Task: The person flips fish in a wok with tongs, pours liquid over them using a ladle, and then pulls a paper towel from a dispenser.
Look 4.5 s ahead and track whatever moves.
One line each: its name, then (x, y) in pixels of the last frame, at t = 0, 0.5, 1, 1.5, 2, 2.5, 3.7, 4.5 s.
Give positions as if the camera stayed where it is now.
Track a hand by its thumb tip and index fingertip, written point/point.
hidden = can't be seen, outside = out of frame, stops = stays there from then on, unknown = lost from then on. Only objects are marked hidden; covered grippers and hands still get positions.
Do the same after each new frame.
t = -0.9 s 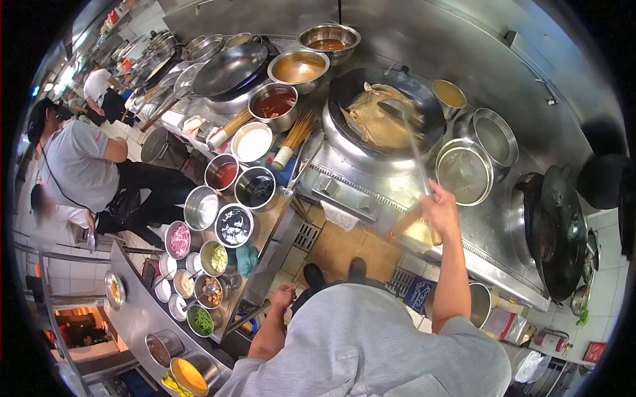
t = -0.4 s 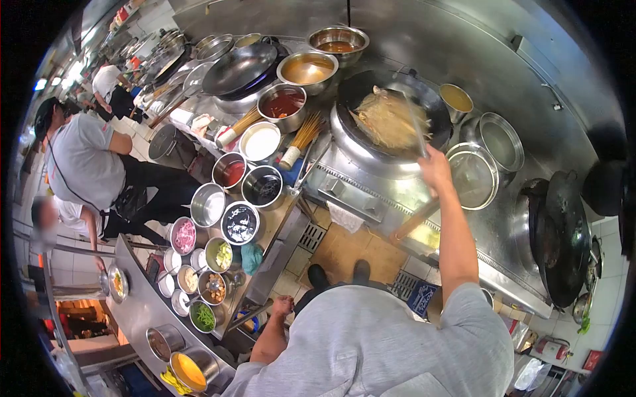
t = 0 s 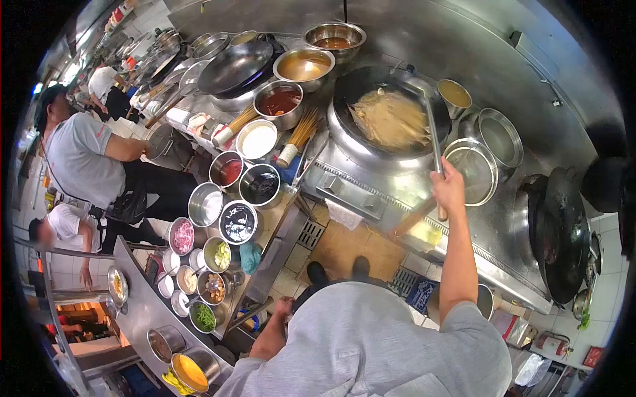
long-handled metal ladle: (434, 139) (395, 162) (431, 154) (445, 168) (489, 245) (454, 230) stops
white paper towel: (343, 215) (343, 215) (343, 215) (343, 215) (343, 212) (324, 234) (328, 259) (336, 267)
left hand: (292, 299)/(294, 299) (296, 284)/(297, 285) (294, 290)/(295, 295) (315, 261)/(317, 265) (343, 222)/(345, 222) (302, 274)/(294, 274) (324, 295)/(324, 298) (321, 302)/(318, 304)
right hand: (434, 174)/(443, 159) (417, 212)/(416, 198) (449, 209)/(456, 187) (464, 232)/(476, 205) (460, 265)/(463, 262) (425, 236)/(431, 237) (329, 292)/(334, 296) (384, 363)/(386, 361)

